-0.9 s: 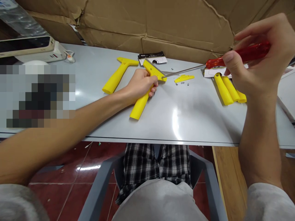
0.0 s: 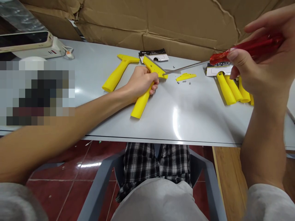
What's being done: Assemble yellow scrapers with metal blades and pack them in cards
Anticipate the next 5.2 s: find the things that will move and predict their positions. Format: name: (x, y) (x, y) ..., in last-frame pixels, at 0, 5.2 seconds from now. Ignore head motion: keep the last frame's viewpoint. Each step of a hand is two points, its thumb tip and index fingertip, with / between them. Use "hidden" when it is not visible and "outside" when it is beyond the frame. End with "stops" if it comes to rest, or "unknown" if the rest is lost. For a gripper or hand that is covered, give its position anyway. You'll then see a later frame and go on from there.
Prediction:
right hand: (221, 60)/(241, 27) (239, 53)/(242, 40)

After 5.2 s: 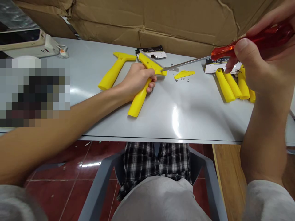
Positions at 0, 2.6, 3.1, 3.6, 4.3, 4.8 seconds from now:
red-handled screwdriver: (224, 53) hidden (218, 56) (219, 56) (216, 54) (234, 32)

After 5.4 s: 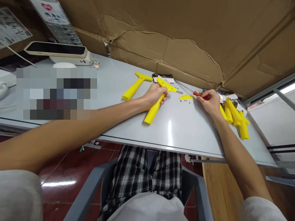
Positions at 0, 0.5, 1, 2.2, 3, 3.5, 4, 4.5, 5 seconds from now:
yellow scraper with blade: (159, 100) (160, 100) (160, 101) (164, 101) (163, 104) stops
left hand: (168, 94)/(166, 92) (169, 94)/(166, 91) (169, 95)/(166, 92) (170, 92)/(172, 92) (175, 97)/(173, 94) (171, 95)/(170, 98) (169, 93)/(168, 94) stops
right hand: (198, 97)/(201, 97) (206, 96)/(203, 96) (206, 100)/(204, 93) (201, 100)/(198, 100) (200, 101)/(197, 100) (200, 94)/(198, 94) (177, 89)/(176, 91) (178, 92)/(175, 94) (178, 91)/(176, 94)

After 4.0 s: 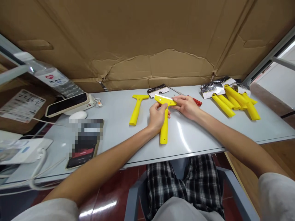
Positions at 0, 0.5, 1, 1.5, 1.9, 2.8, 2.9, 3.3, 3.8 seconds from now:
yellow scraper with blade: (165, 117) (165, 118) (165, 118) (166, 119) (165, 119) (167, 115) (164, 112) (160, 104) (162, 104)
left hand: (166, 104)/(166, 106) (167, 103)/(166, 104) (168, 104)/(167, 106) (170, 105)/(167, 107) (169, 105)/(167, 106) (176, 113)/(170, 100) (173, 111)/(165, 96) (167, 105)/(160, 84) (166, 103)/(170, 94)
right hand: (172, 99)/(172, 99) (173, 103)/(171, 103) (173, 103)/(172, 104) (172, 105)/(175, 105) (173, 105)/(179, 102) (176, 101)/(182, 98) (177, 97)/(182, 95) (182, 103)/(180, 102) (181, 107)/(178, 107)

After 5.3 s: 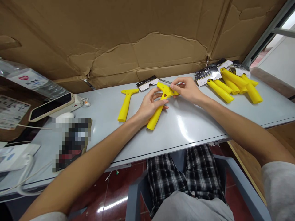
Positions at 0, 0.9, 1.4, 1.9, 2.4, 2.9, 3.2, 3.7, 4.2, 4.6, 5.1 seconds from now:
red-handled screwdriver: (181, 85) (181, 85) (181, 85) (181, 85) (181, 85) (181, 85) (181, 85) (182, 85) (182, 86) (182, 83) (195, 55)
left hand: (170, 101)/(165, 90) (172, 101)/(165, 91) (170, 103)/(165, 90) (170, 104)/(166, 92) (170, 104)/(166, 92) (170, 105)/(166, 93) (165, 95)/(158, 87) (163, 95)/(157, 88) (161, 95)/(155, 90) stops
right hand: (165, 86)/(171, 88) (166, 87)/(166, 89) (164, 89)/(167, 90) (164, 89)/(167, 91) (165, 90)/(167, 92) (164, 90)/(167, 92) (175, 69)/(180, 77) (183, 81)/(186, 82) (182, 90)/(185, 86) (186, 87)/(185, 84) (211, 47)/(216, 41)

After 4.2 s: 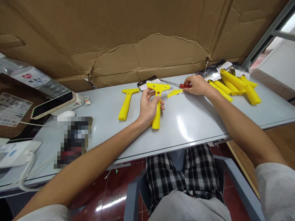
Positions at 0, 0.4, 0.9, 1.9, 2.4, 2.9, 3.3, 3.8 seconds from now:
red-handled screwdriver: (182, 86) (182, 83) (198, 55) (193, 66) (191, 67) (190, 68) (188, 67) (196, 64)
right hand: (182, 91)/(185, 86) (186, 88)/(185, 85) (210, 49)/(215, 43) (203, 57)/(210, 48) (202, 54)/(207, 49) (196, 50)/(204, 48) (194, 54)/(204, 45) (206, 47)/(216, 46)

